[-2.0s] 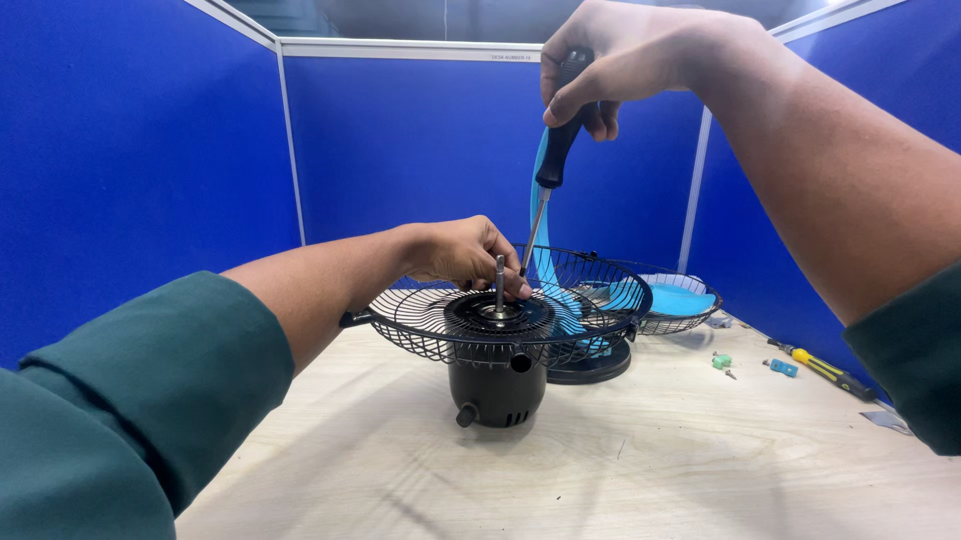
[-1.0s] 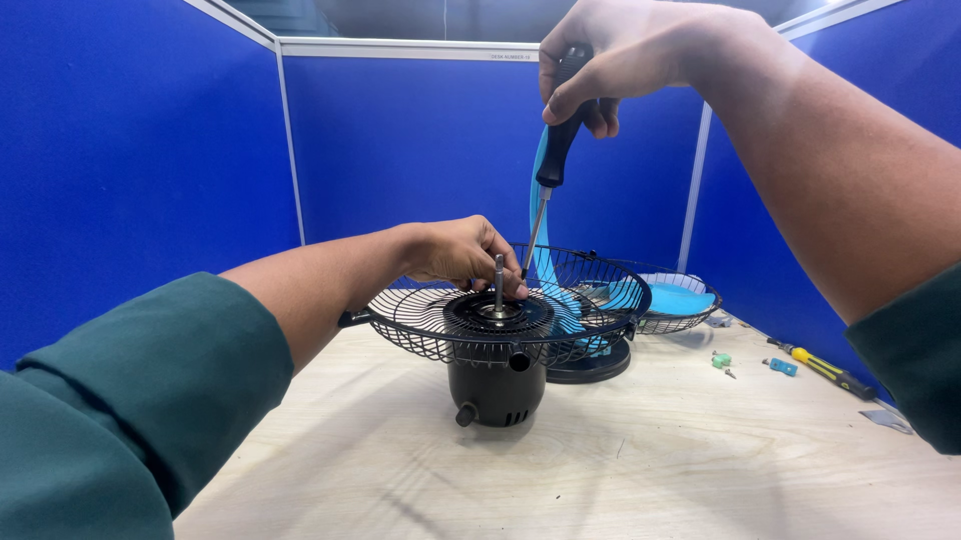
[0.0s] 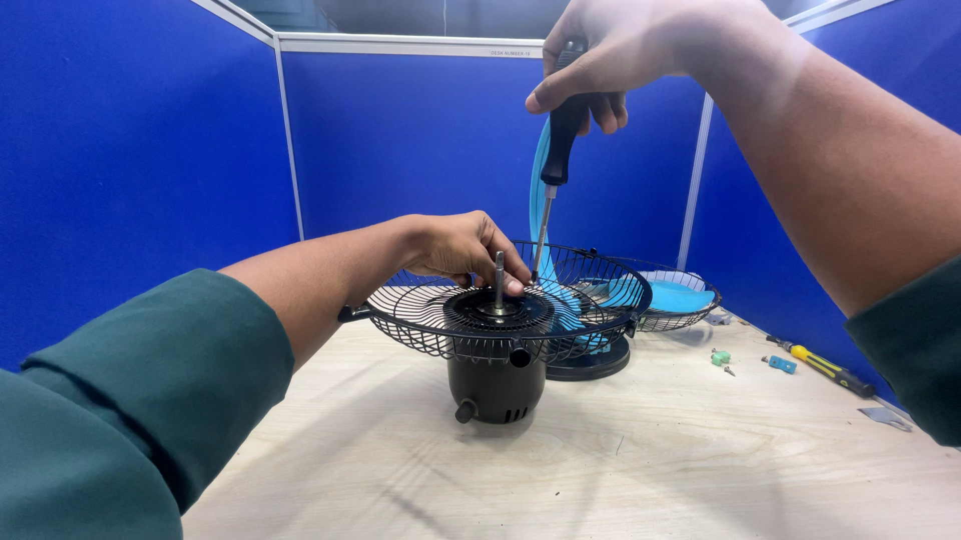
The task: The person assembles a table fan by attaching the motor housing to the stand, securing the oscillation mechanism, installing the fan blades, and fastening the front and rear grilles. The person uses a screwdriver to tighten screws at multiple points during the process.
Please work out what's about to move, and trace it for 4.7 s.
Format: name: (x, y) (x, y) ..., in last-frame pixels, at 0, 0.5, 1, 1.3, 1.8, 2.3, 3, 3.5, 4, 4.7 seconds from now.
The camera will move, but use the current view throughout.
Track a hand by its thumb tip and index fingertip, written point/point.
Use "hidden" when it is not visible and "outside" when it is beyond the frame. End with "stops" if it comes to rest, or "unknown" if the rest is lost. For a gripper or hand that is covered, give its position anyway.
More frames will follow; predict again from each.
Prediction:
black-handled screwdriver: (556, 171) (545, 179) (541, 185) (541, 186) (555, 188) (552, 184) (553, 184) (541, 179) (548, 180) (540, 179)
left hand: (521, 289)/(526, 283) (523, 290)/(528, 291) (524, 290)/(527, 293) (525, 290)/(528, 292) (525, 291)/(530, 292) (480, 225)/(490, 212) (368, 234)/(436, 247) (356, 233)/(434, 247) (349, 236)/(442, 248) (349, 236)/(444, 249)
right hand: (539, 103)/(577, 105) (523, 114)/(562, 115) (517, 121)/(557, 122) (514, 123)/(551, 126) (530, 124)/(610, 129) (549, 118)/(575, 109) (527, 121)/(605, 119) (522, 116)/(547, 114) (523, 105)/(540, 109) (525, 120)/(540, 115)

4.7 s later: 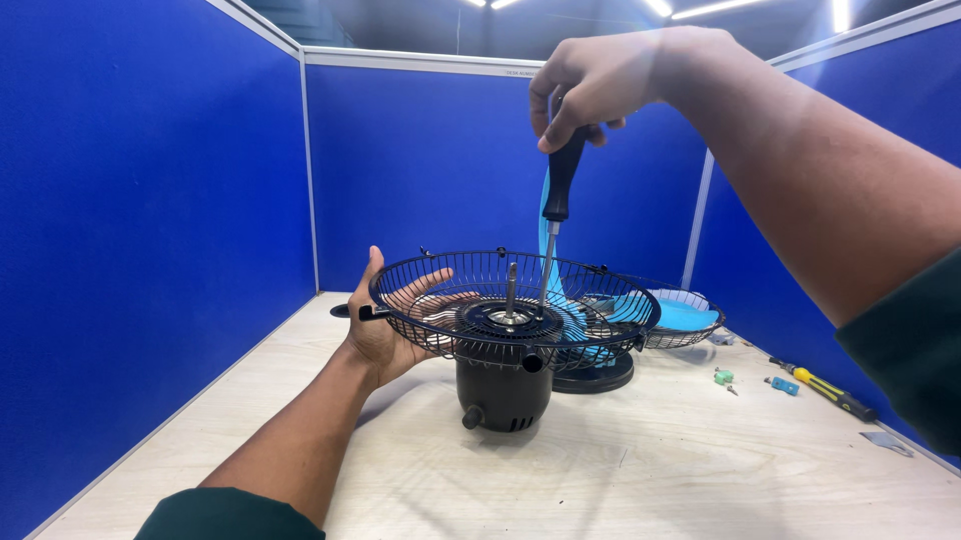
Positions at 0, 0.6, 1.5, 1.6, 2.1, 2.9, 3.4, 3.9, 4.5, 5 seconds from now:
black-handled screwdriver: (557, 204) (559, 210) (559, 209) (560, 207) (552, 205) (559, 207) (756, 159) (723, 378) (711, 402) (711, 402)
small dark screw: hidden hidden hidden hidden hidden hidden hidden hidden (778, 367) (709, 320)
left hand: (370, 252)/(459, 266) (374, 254)/(458, 267) (373, 252)/(456, 266) (372, 250)/(456, 267) (386, 254)/(456, 267) (387, 255)/(457, 267) (384, 258)/(456, 272) (379, 259)/(449, 272) (380, 259)/(451, 273) (376, 219)/(370, 225)
right hand: (546, 148)/(559, 143) (552, 147)/(546, 134) (542, 134)/(565, 138) (544, 146)/(565, 145) (528, 147)/(596, 150) (541, 142)/(594, 161) (814, 66)/(801, 81) (745, 430)/(749, 389) (791, 369)/(794, 368) (765, 381)/(761, 377)

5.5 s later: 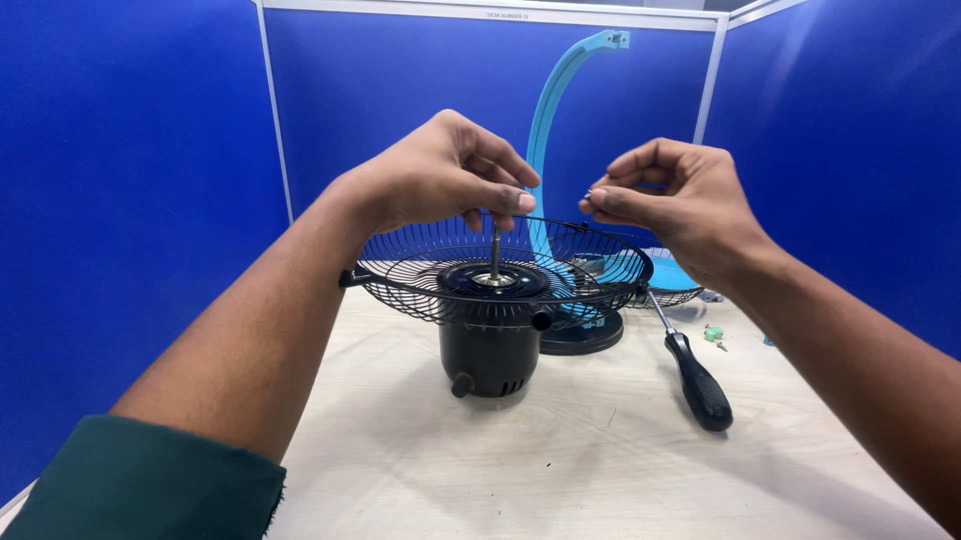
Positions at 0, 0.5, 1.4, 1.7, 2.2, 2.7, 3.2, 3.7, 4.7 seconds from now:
black-handled screwdriver: (679, 347) (679, 347) (718, 185) (607, 213) (599, 224) (586, 214) (577, 207) (534, 173) (491, 154)
small dark screw: (589, 197) (506, 211) (483, 265) stops
left hand: (529, 205)/(533, 181) (504, 204)/(501, 204) (477, 264)/(483, 258) (475, 266)/(484, 259) (478, 266)/(484, 262) (478, 268)/(482, 265) stops
right hand: (604, 196)/(609, 182) (621, 205)/(610, 185) (783, 207)/(774, 187) (664, 209)/(650, 203) (657, 207)/(639, 202) (639, 189)/(624, 181) (626, 177)/(614, 177) (554, 115)/(560, 116) (475, 92)/(521, 91)

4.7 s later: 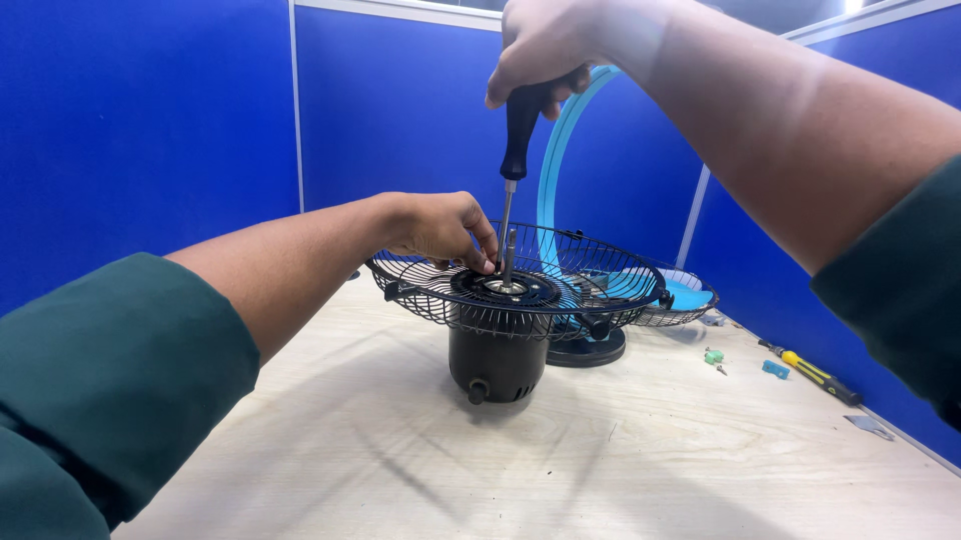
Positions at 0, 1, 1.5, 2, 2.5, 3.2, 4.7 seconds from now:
black-handled screwdriver: (515, 162) (508, 157) (504, 159) (492, 159) (494, 159) (512, 159) (510, 158)
left hand: (490, 272)/(490, 274) (485, 282)/(490, 260) (460, 307)/(468, 260) (485, 319)/(453, 285) (485, 320)/(458, 281) (492, 321)/(449, 289) (498, 319)/(460, 290)
right hand: (501, 102)/(546, 104) (498, 103)/(518, 104) (497, 105)/(516, 102) (486, 106)/(504, 99) (474, 100)/(499, 100) (493, 91)/(549, 108) (492, 90)/(533, 110)

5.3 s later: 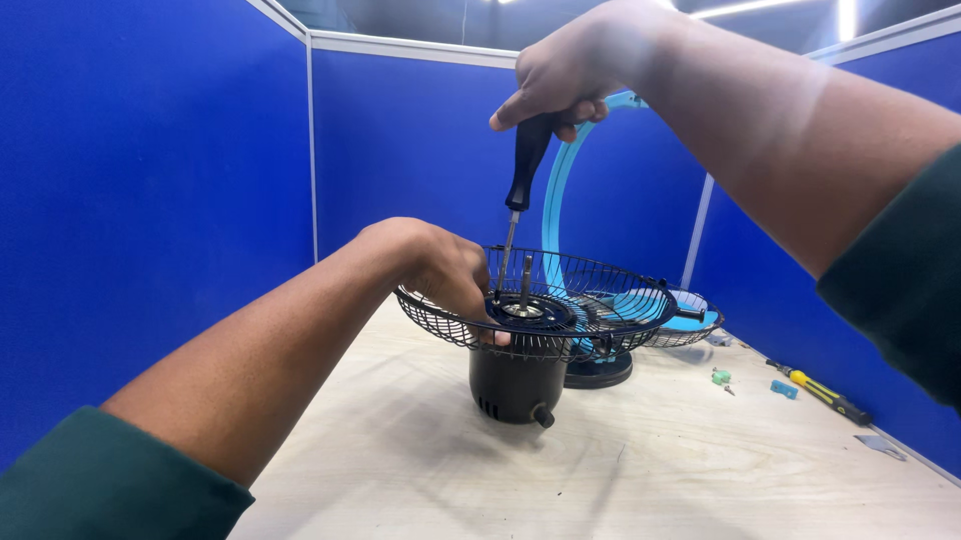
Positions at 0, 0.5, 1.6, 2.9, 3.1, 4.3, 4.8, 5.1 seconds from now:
black-handled screwdriver: (520, 193) (514, 188) (510, 192) (704, 356) (712, 361) (669, 382) stops
black fan motor with rear wire grille: (522, 324) (522, 322) (524, 323) (525, 328) (515, 331) (402, 319) (379, 317) (370, 315)
blue curved fan stand with black base: (551, 266) (551, 266) (551, 266) (551, 266) (551, 266) (506, 272) (492, 284) (482, 284)
left hand: (506, 350)/(468, 316) (505, 347)/(472, 313) (506, 346)/(465, 313) (438, 294)/(456, 302) (410, 301)/(430, 299) (279, 292)/(296, 280) (276, 281)/(299, 289) (238, 266)/(288, 289)
right hand: (501, 125)/(571, 133) (493, 129)/(559, 135) (491, 146)/(528, 142) (716, 385)/(733, 369) (714, 387)/(730, 369) (519, 409)/(519, 366) (515, 416)/(512, 388) (542, 325)/(537, 348)

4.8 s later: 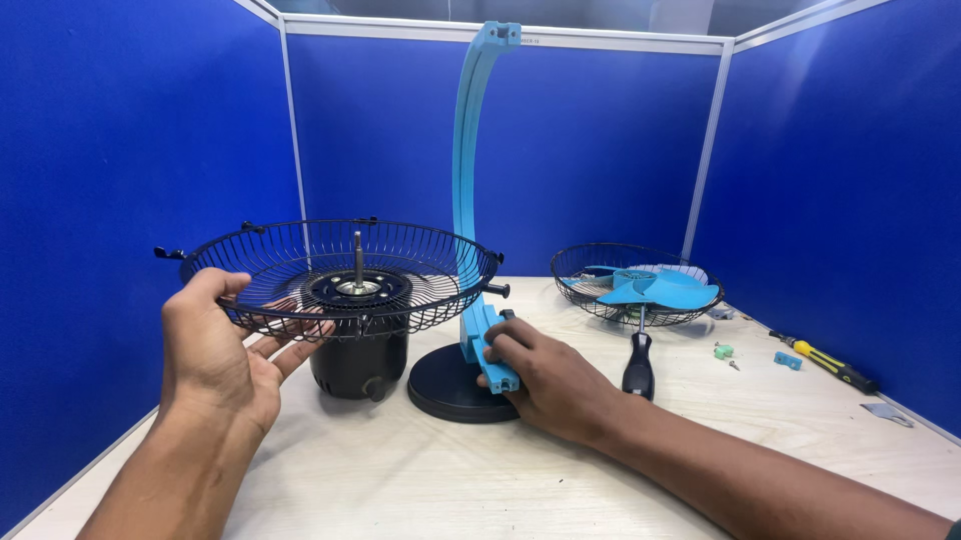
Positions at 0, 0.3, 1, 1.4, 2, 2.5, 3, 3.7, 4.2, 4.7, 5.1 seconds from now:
black fan motor with rear wire grille: (357, 300) (348, 298) (355, 300) (355, 300) (355, 300) (355, 300) (355, 300) (355, 300) (351, 224) (478, 157) (496, 174)
blue curved fan stand with black base: (467, 258) (462, 260) (468, 262) (466, 262) (469, 261) (467, 260) (466, 265) (479, 234) (479, 227) (471, 303) (471, 303)
left hand: (238, 269)/(266, 276) (192, 256)/(255, 277) (507, 362)/(470, 310) (512, 367)/(486, 314) (472, 291)/(467, 311) (469, 298)/(468, 312) (472, 291)/(468, 305) (499, 300)/(511, 288) (496, 291)/(482, 290) (443, 276)/(434, 283) (444, 191)/(413, 175)
right hand: (499, 388)/(495, 361) (524, 297)/(521, 320) (514, 322)/(502, 311) (516, 321)/(507, 309) (512, 313)/(505, 323) (509, 321)/(500, 319) (524, 328)/(512, 319) (418, 324)/(398, 296) (447, 282)/(430, 278) (542, 253)/(555, 228) (538, 249)/(518, 230)

